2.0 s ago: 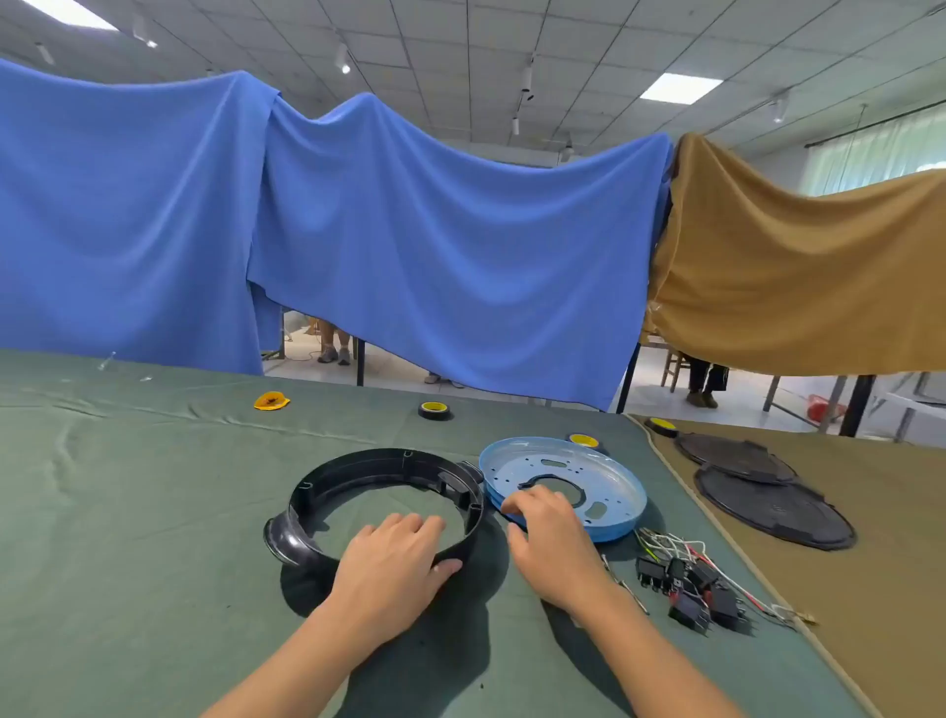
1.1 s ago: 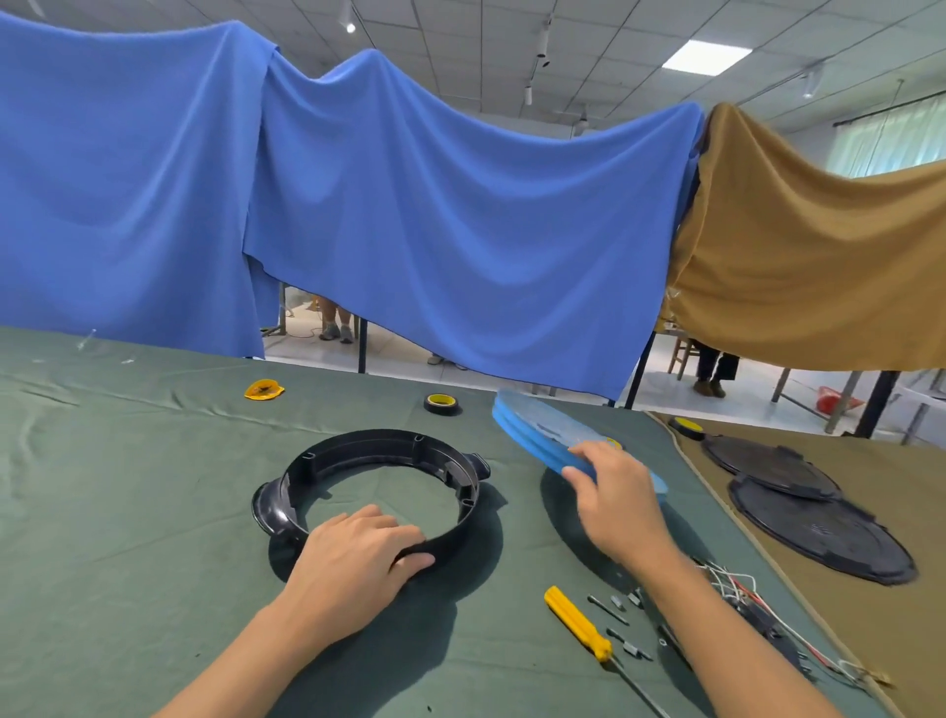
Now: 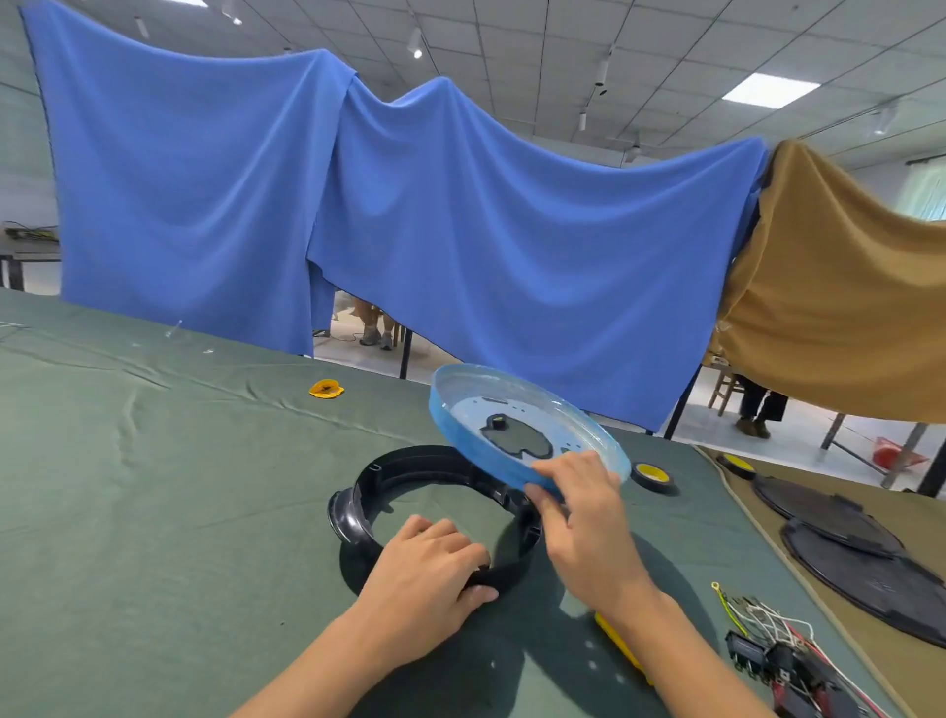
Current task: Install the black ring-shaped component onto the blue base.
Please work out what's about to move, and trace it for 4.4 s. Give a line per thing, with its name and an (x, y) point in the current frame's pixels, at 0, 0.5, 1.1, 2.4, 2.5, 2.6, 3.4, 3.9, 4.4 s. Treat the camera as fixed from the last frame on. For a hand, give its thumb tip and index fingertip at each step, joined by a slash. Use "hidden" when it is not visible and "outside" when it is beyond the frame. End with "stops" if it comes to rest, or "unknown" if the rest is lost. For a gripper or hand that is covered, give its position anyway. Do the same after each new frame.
black plastic ring housing: (440, 515) (430, 562) (421, 564) (449, 500) (450, 509) (454, 518) (456, 537) (467, 548) (473, 540)
round blue base: (525, 432) (443, 488) (450, 498) (461, 593) (478, 568) stops
left hand: (500, 598)/(480, 576) (343, 503)/(339, 524) (340, 489)/(348, 513) (511, 516)/(502, 523) (511, 528)/(508, 531) (514, 543)/(512, 545) (368, 473)/(354, 484) (375, 472)/(383, 478) (403, 480)/(404, 482)
right hand: (531, 486)/(524, 474) (430, 563)/(440, 550) (421, 580)/(449, 560) (564, 576)/(573, 601) (587, 541)/(583, 576) (592, 501)/(574, 540) (544, 527)/(570, 548) (554, 533)/(566, 560) (553, 500)/(560, 530)

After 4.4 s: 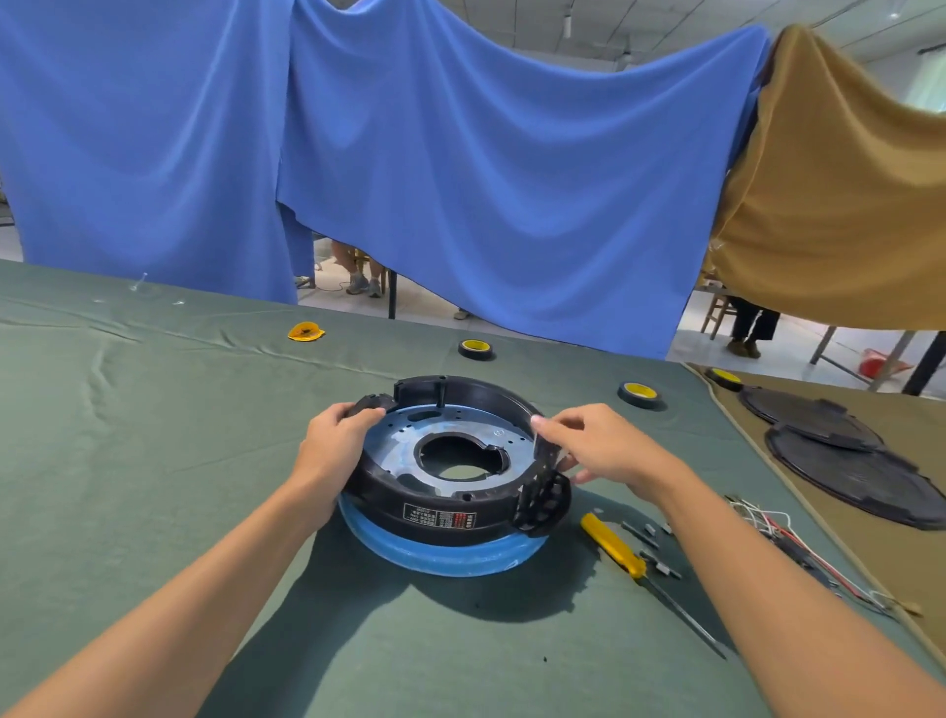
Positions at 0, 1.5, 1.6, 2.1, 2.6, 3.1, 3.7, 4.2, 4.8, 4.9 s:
black plastic ring housing: (455, 462) (479, 465) (478, 464) (477, 466) (480, 466) (481, 467) (484, 462) (484, 465) stops
left hand: (380, 409)/(382, 413) (398, 376)/(393, 421) (401, 378)/(399, 419) (398, 385)/(408, 412) (403, 375)/(401, 397) (411, 381)/(417, 409) (405, 380)/(393, 422) (406, 382)/(376, 414) (406, 382)/(383, 409) (410, 382)/(400, 418)
right hand: (533, 417)/(541, 446) (548, 425)/(521, 392) (545, 423)/(518, 391) (539, 415)/(512, 386) (550, 421)/(523, 389) (543, 419)/(529, 393) (546, 410)/(530, 386) (535, 388)/(517, 396) (537, 390)/(524, 392) (538, 389)/(525, 391)

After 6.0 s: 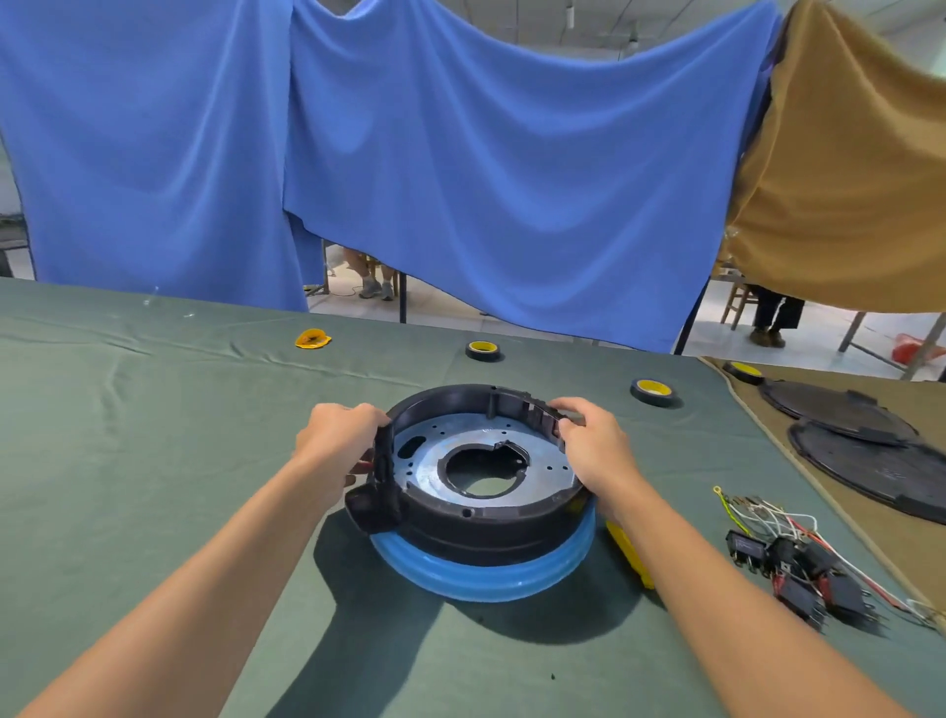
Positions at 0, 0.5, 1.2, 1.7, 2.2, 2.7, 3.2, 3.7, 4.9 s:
round blue base: (482, 499) (480, 499) (471, 485) (469, 481) (475, 484) (479, 485) (478, 498) stops
short metal fastener: hidden hidden hidden (666, 566) (662, 564) (552, 526) (430, 483) (429, 488) (439, 485)
left hand: (384, 423)/(385, 436) (405, 393)/(421, 430) (387, 396)/(388, 431) (394, 392)/(373, 412) (385, 414)/(364, 433) (375, 431)/(370, 445) (368, 443)/(372, 452) (364, 446)/(370, 453) (373, 451)/(367, 445)
right hand: (571, 419)/(552, 403) (551, 449)/(582, 461) (560, 412)/(552, 434) (654, 473)/(647, 481) (662, 572)/(658, 569) (657, 536)/(657, 545) (429, 474)/(424, 473) (433, 477)/(422, 479) (429, 468)/(431, 468)

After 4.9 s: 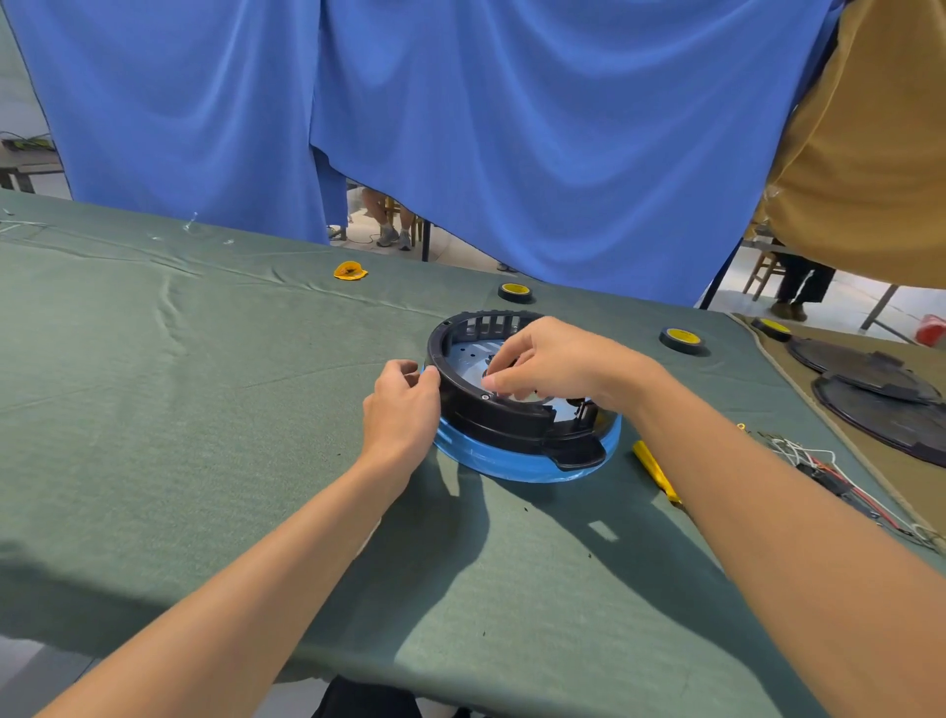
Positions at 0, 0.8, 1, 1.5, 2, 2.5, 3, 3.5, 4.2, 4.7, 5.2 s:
black plastic ring housing: (517, 385) (517, 384) (520, 384) (523, 378) (523, 366) (526, 369) (539, 374) (537, 374) (541, 372) (528, 373) (500, 318)
round blue base: (520, 410) (520, 409) (521, 409) (520, 404) (517, 393) (519, 393) (531, 396) (531, 397) (533, 396) (520, 396) (465, 326)
long thin screw: (681, 463) (681, 463) (681, 463) (681, 463) (681, 463) (681, 463) (681, 463) (683, 458) (668, 409) (625, 390) (587, 373)
left hand: (425, 364)/(416, 361) (441, 357)/(416, 372) (440, 355)/(424, 390) (467, 357)/(408, 358) (490, 356)/(490, 361) (488, 365)/(492, 367) (510, 372)/(509, 365) (516, 372)/(500, 372) (513, 372)/(499, 382) (492, 376)/(478, 387) (483, 321)/(417, 301)
right hand: (482, 377)/(481, 379) (468, 388)/(484, 370) (479, 396)/(478, 367) (477, 379)/(483, 378) (476, 365)/(482, 355) (530, 308)/(529, 315) (698, 478)/(699, 477) (687, 449)/(697, 461) (666, 386)/(663, 401) (626, 353)/(617, 368) (601, 347)/(592, 357)

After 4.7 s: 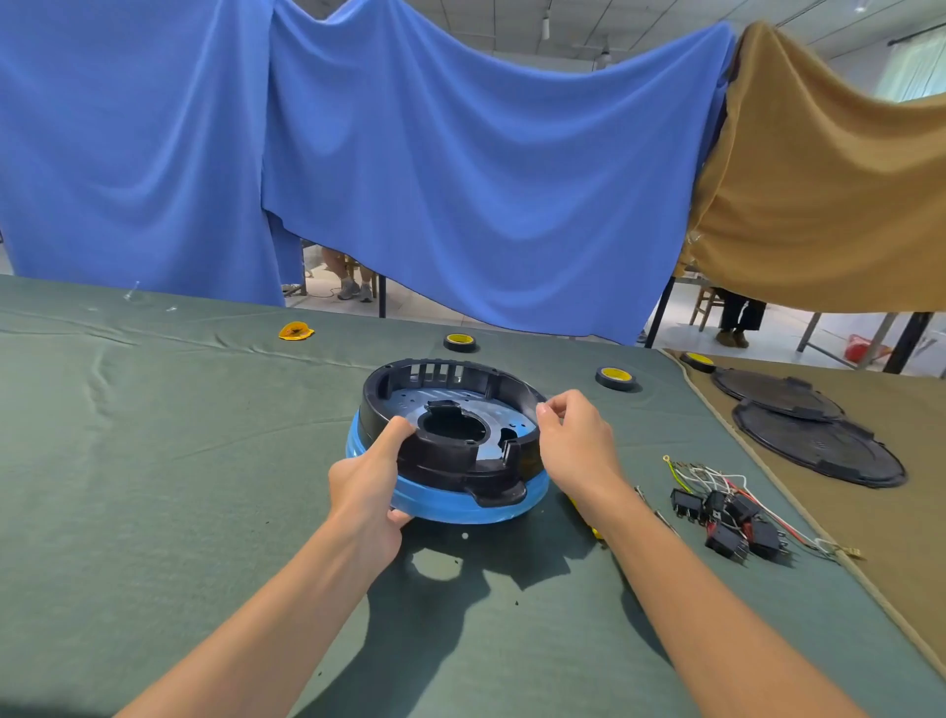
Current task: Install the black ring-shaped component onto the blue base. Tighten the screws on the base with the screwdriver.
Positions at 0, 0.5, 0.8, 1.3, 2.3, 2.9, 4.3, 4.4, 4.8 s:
black plastic ring housing: (455, 425) (420, 376) (428, 354) (486, 393) (468, 482) (453, 464) (454, 452) (454, 450) (462, 453)
round blue base: (449, 449) (387, 386) (380, 332) (435, 355) (467, 429) (451, 408) (469, 400) stops
long thin screw: (548, 435) (514, 421) (541, 410) (587, 376) (455, 432) (419, 414) (390, 397) hidden hidden
left hand: (419, 431)/(409, 443) (400, 381)/(343, 365) (445, 387)/(350, 306) (420, 472)/(434, 363) (434, 487)/(463, 474) (377, 454)/(393, 420) (378, 415)/(384, 381) (379, 414)/(385, 380) (397, 429)/(390, 382)
right hand: (547, 400)/(540, 414) (526, 395)/(518, 404) (547, 392)/(535, 400) (599, 354)/(585, 363) (446, 409)/(448, 424) (415, 400)/(425, 397) (389, 379)/(378, 388) (393, 379)/(377, 391) (404, 391)/(392, 411)

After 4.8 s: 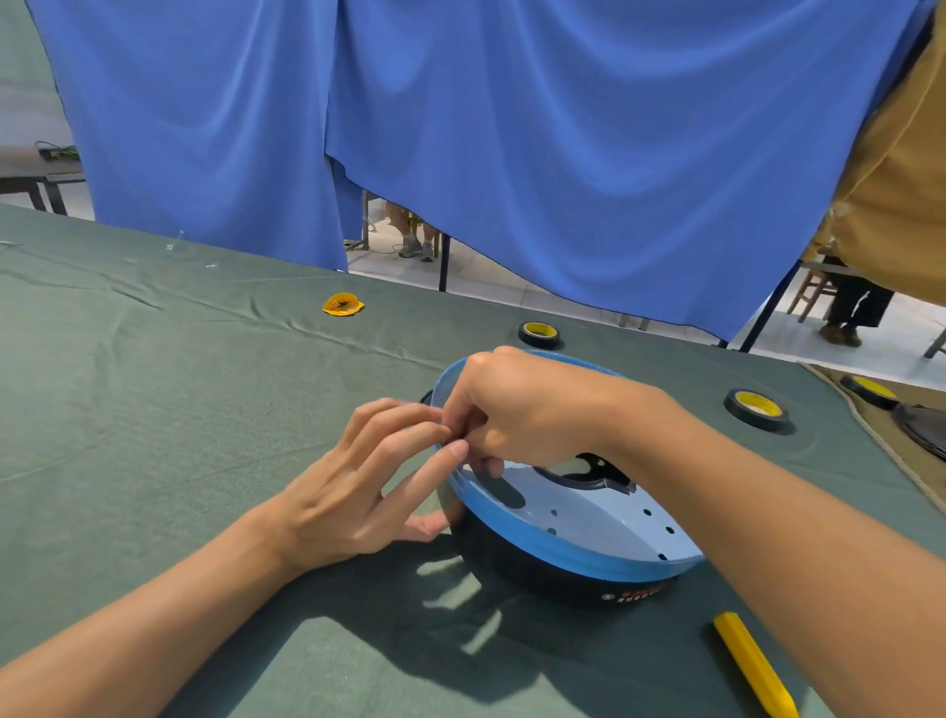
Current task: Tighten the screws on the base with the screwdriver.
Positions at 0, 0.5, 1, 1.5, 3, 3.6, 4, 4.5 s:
black plastic ring housing: (559, 548) (607, 588) (644, 607) (645, 618) (603, 609) (577, 606) (574, 582) (574, 565)
round blue base: (573, 465) (620, 491) (649, 509) (662, 518) (641, 512) (592, 502) (607, 485) (613, 474)
left hand: (459, 484)/(456, 423) (519, 528)/(534, 462) (578, 578)/(579, 511) (576, 591)/(590, 543) (553, 590)/(532, 576) (454, 532)/(450, 467) (453, 527)/(422, 408) (478, 529)/(397, 414)
right hand: (475, 434)/(455, 466) (532, 488)/(516, 509) (575, 525)/(621, 591) (598, 580)/(624, 609) (555, 578)/(554, 589) (464, 506)/(447, 494) (465, 464)/(452, 462) (479, 438)/(469, 440)

